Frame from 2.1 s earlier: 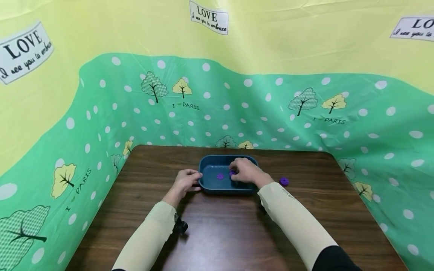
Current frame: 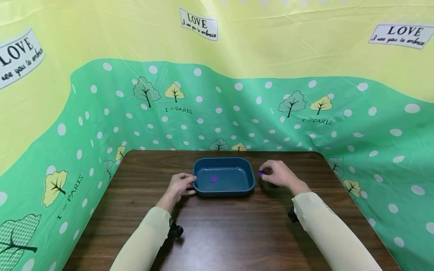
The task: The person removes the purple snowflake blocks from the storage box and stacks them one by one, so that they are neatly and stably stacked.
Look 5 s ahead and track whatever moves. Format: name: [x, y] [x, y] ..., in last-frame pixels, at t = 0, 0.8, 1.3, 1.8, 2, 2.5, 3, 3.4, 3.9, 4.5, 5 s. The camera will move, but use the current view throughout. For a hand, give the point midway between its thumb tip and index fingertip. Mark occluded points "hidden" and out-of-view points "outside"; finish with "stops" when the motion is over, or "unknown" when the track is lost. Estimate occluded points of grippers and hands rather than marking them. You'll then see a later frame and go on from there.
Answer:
purple snowflake block: [262, 172] [275, 178] stops
right hand: [268, 175] [283, 180] [284, 182] [285, 182] [285, 181] [277, 173] [256, 168] [243, 169] [230, 174] [225, 180] [221, 180]

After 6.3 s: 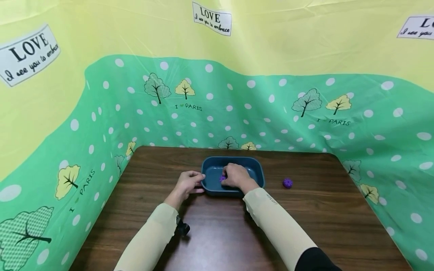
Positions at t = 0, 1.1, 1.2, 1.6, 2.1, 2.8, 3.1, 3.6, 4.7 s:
purple snowflake block: [224, 178] [227, 175] [228, 175] [234, 173] [238, 171] [248, 171] [252, 170] [264, 172] [284, 176]
right hand: [230, 181] [233, 176] [234, 175] [239, 173] [244, 173] [254, 172] [258, 172] [270, 173] [292, 179]

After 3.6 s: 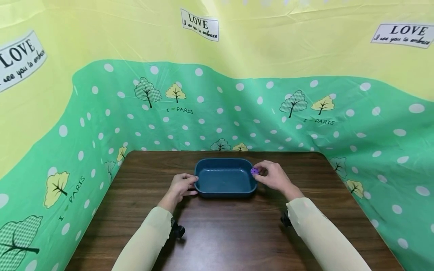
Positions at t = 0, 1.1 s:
purple snowflake block: [255, 172] [275, 175]
right hand: [261, 173] [282, 177]

